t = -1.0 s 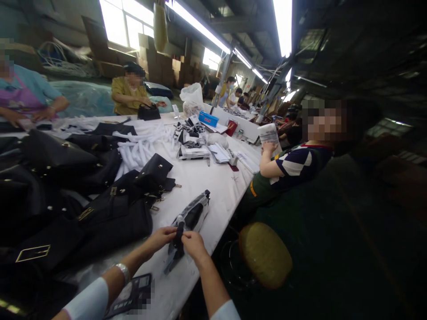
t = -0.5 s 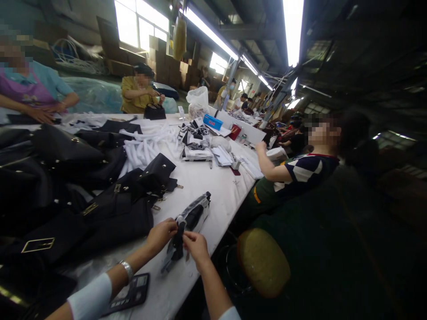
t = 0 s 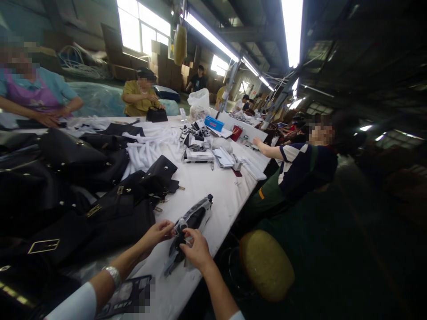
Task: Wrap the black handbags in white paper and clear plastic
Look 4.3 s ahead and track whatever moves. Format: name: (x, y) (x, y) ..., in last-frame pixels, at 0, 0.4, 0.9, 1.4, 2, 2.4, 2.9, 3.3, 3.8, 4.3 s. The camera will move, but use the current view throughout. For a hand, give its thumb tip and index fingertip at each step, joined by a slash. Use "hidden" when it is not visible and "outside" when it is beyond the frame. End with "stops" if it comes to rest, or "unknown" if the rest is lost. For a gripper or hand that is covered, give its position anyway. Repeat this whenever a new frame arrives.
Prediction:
brown hang tag with string: hidden (177, 232) (181, 230) (178, 231) (174, 233) (172, 234) (160, 240) (158, 238) (155, 254) (160, 270)
left hand: (176, 222)/(175, 228) (179, 229)/(181, 220) (184, 232)/(186, 220) (183, 232)/(183, 215) (178, 237)/(189, 218) (175, 234)/(170, 217) (166, 243)/(159, 227) (163, 243)/(157, 231) (159, 257)/(153, 244) (162, 274)/(160, 260)
right hand: (184, 246)/(183, 231) (192, 252)/(192, 236) (187, 245)/(188, 234) (182, 233)/(179, 231) (184, 225)/(182, 228) (189, 227)/(187, 230) (173, 250)/(181, 225) (176, 247)/(183, 226) (173, 245)/(169, 242) (199, 218)/(194, 212)

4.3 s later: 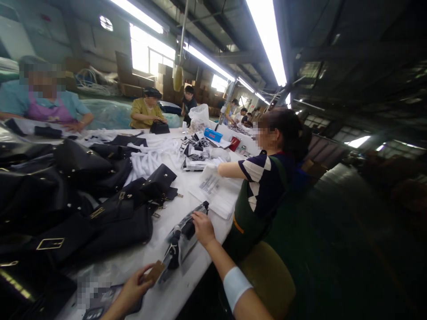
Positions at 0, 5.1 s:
left hand: (156, 275)/(155, 263) outside
right hand: (194, 222)/(189, 217) outside

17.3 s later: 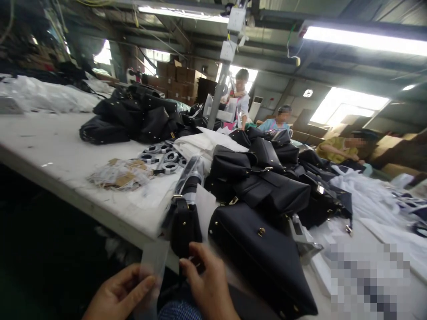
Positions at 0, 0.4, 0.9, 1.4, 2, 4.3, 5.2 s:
partly wrapped black handbag: (187, 209) (184, 213) (181, 212) (180, 212) (182, 213) (189, 212) (182, 199)
clear plastic strap sleeve: hidden (145, 300) (155, 315) outside outside (175, 300) (163, 274)
right hand: (182, 262)/(182, 251) (169, 288)/(165, 295) (173, 284)/(167, 285) (176, 276)/(173, 277) (172, 278)/(169, 279) (187, 277)/(186, 277) (171, 237)/(172, 244)

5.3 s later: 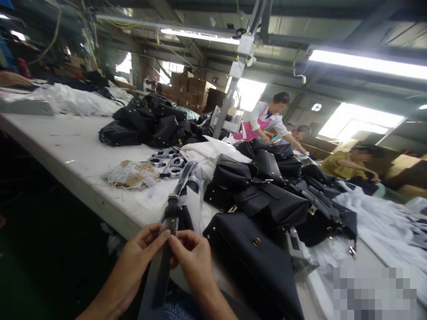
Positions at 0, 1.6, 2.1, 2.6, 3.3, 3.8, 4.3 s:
partly wrapped black handbag: (185, 203) (192, 190) (184, 196) (177, 202) (173, 190) (172, 191) (176, 190)
clear plastic strap sleeve: (158, 269) hidden hidden (146, 226) (125, 239) (131, 233) (134, 231)
right hand: (169, 232)/(169, 240) (206, 169)/(205, 160) unknown

